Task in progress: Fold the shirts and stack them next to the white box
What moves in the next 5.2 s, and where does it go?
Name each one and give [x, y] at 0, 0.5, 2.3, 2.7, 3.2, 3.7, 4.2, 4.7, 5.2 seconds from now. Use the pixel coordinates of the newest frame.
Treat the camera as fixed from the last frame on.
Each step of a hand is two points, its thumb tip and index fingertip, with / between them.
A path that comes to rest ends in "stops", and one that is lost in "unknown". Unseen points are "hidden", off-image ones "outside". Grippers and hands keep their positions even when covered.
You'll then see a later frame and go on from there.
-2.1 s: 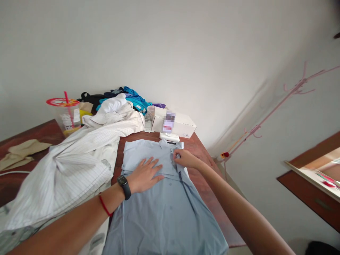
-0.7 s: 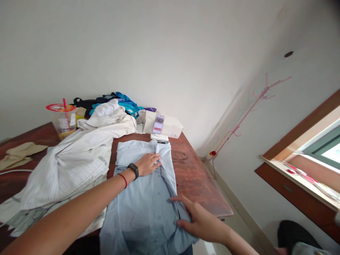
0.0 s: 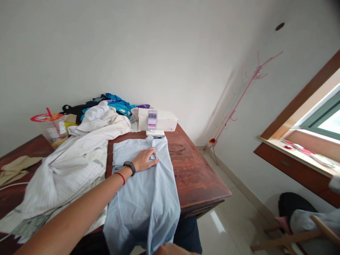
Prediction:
light blue shirt: [144, 193] [148, 180] [151, 189] [151, 188] [145, 175] stops
left hand: [158, 160]/[157, 156] [165, 198]/[161, 178] [162, 224]/[169, 209] [170, 188]/[174, 175] [168, 212]/[175, 178] [166, 179]/[169, 178] [163, 172]/[166, 170] [162, 172]/[166, 167] [162, 169]/[166, 169]

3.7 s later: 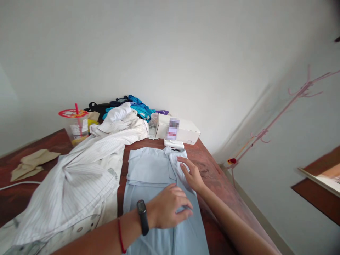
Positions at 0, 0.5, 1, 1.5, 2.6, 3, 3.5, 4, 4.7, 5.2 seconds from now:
left hand: [195, 216]/[197, 215] [191, 205]/[194, 201] [191, 205]/[195, 197] [190, 200]/[193, 199] [186, 201]/[192, 200] [191, 230]/[197, 215] [193, 204]/[195, 211] [184, 182]/[183, 170] [179, 185]/[183, 168] [181, 180]/[179, 167]
right hand: [181, 164]/[176, 161] [186, 170]/[181, 181] [185, 178]/[184, 190] [181, 179]/[184, 191] [183, 179]/[190, 184] [174, 196]/[167, 188] [180, 183]/[177, 163] [167, 213]/[173, 171] [161, 229]/[167, 179] [167, 212]/[169, 173]

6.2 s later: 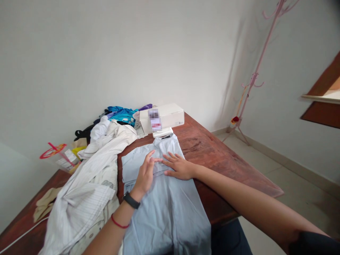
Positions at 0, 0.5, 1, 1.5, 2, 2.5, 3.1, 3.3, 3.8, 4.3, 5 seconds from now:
light blue shirt: [162, 194] [162, 194] [161, 193] [159, 191] [164, 195] [172, 195] [175, 196] [176, 195] [178, 194] [180, 195] [181, 192]
left hand: [152, 157]/[155, 151] [164, 166]/[166, 160] [139, 159]/[134, 153] [133, 158]/[127, 154] [147, 147]/[144, 137] [177, 137]/[171, 133] [177, 165]/[172, 153] [166, 206]/[156, 185] [168, 236]/[168, 209] [212, 252]/[217, 248] [173, 151]/[168, 144]

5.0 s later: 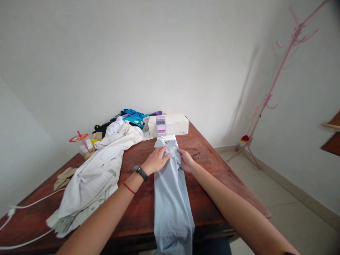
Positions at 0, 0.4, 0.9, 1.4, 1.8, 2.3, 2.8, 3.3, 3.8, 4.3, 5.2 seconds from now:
left hand: [170, 155]/[168, 148] [174, 154]/[176, 152] [174, 153]/[174, 156] [179, 155]/[174, 158] [177, 153]/[173, 156] [179, 152]/[177, 149] [179, 152]/[178, 143] [178, 156]/[180, 148] [180, 159]/[181, 153] [163, 207]/[167, 193] [161, 202]/[162, 186]
right hand: [175, 150]/[169, 151] [172, 150]/[164, 155] [176, 150]/[169, 153] [172, 156]/[171, 156] [174, 155]/[174, 159] [173, 148]/[168, 154] [173, 147]/[166, 151] [175, 147]/[173, 154] [178, 151]/[179, 155] [171, 160]/[176, 151] [201, 142]/[202, 139]

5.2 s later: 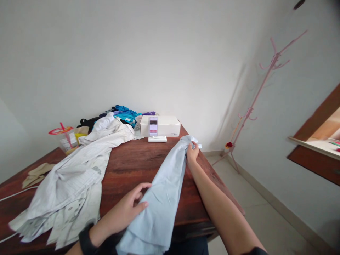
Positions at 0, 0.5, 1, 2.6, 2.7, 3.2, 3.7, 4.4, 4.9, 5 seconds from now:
light blue shirt: [165, 193] [154, 186] [151, 189] [154, 186] [154, 186] [163, 171] [161, 163] [166, 166] stops
left hand: [148, 202]/[150, 186] [121, 217]/[123, 218] [95, 247]/[114, 209] [94, 233]/[122, 227] [95, 229]/[120, 225] [142, 169]/[143, 172] [160, 144]/[159, 142] [160, 160]/[158, 154] [160, 168]/[158, 154] [159, 167]/[158, 154]
right hand: [191, 145]/[192, 142] [187, 149]/[190, 142] [183, 150]/[185, 140] [165, 157]/[166, 152] [165, 158]/[166, 152] [162, 151]/[157, 151] [171, 146]/[153, 158] [167, 156]/[168, 147] [171, 149]/[172, 148] [170, 147]/[170, 147]

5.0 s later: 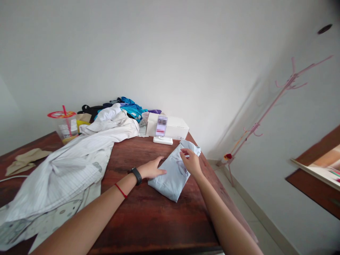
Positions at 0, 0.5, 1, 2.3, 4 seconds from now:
left hand: [167, 173]/[164, 158] [162, 179]/[161, 163] [147, 189]/[162, 169] [159, 165]/[167, 164] unknown
right hand: [181, 152]/[180, 152] [170, 164]/[172, 170] [170, 163]/[172, 168] [170, 161]/[172, 167] [181, 154]/[180, 155]

